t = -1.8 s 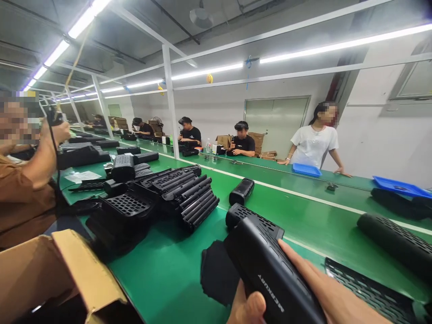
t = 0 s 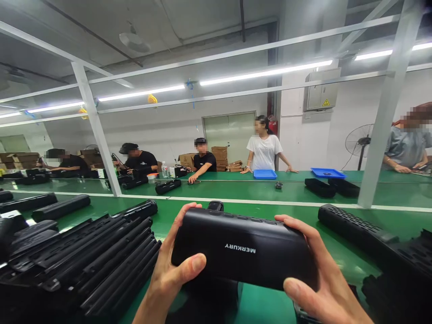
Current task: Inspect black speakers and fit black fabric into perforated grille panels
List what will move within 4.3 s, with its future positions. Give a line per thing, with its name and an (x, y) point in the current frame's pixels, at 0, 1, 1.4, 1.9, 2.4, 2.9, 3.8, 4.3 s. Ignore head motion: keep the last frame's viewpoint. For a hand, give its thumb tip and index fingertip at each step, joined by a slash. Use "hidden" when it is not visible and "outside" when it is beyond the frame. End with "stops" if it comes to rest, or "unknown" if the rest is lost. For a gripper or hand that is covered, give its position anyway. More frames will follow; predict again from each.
black Merkury speaker: (244, 249) (251, 252) (253, 253) (256, 245) (260, 254) (250, 250) (263, 254) (265, 252)

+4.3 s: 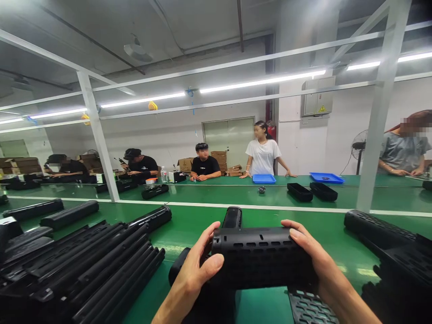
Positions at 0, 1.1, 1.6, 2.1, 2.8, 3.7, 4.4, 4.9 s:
black Merkury speaker: (260, 258) (242, 254) hidden hidden (297, 247) stops
black perforated grille panel: (311, 306) (311, 306) (311, 306) (311, 306) outside outside outside outside
left hand: (220, 252)/(219, 224) (212, 248)/(212, 220) (186, 226)/(186, 211) (150, 228)/(160, 218) (178, 321)/outside outside outside outside
right hand: (291, 227)/(283, 225) (289, 242)/(281, 222) unknown

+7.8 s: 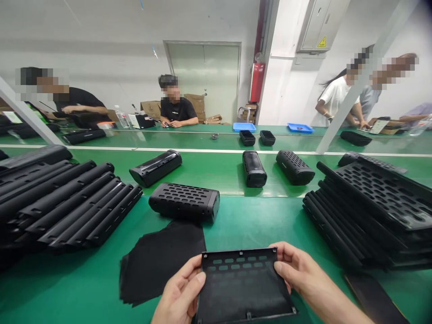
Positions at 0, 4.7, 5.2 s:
black Merkury speaker: (254, 168) hidden (208, 147)
left hand: (207, 265)/(208, 254) (131, 212)/(126, 127) (161, 184)/(161, 136)

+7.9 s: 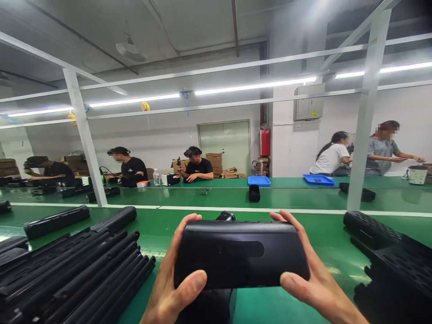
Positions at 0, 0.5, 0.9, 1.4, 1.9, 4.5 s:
black Merkury speaker: (241, 255) (237, 253) (244, 264) (242, 260) (246, 253) (303, 283)
right hand: (285, 269)/(282, 215) (276, 249)/(275, 220) (284, 253)/(275, 219) (278, 240)/(273, 228) (284, 241)/(272, 229) outside

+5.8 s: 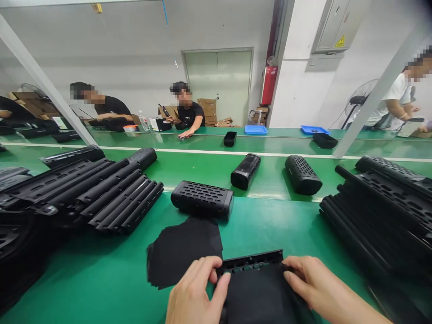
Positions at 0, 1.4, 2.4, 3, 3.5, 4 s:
black perforated grille panel: (260, 283) (256, 276) (257, 274) (257, 275) (259, 278) (259, 281)
black fabric piece: (262, 298) (257, 287) (257, 282) (257, 283) (259, 285) (259, 288)
right hand: (280, 274)/(288, 288) (276, 247)/(276, 249) (274, 242)/(280, 254) (270, 245)/(278, 253) (271, 246)/(277, 253) (287, 245)/(282, 252)

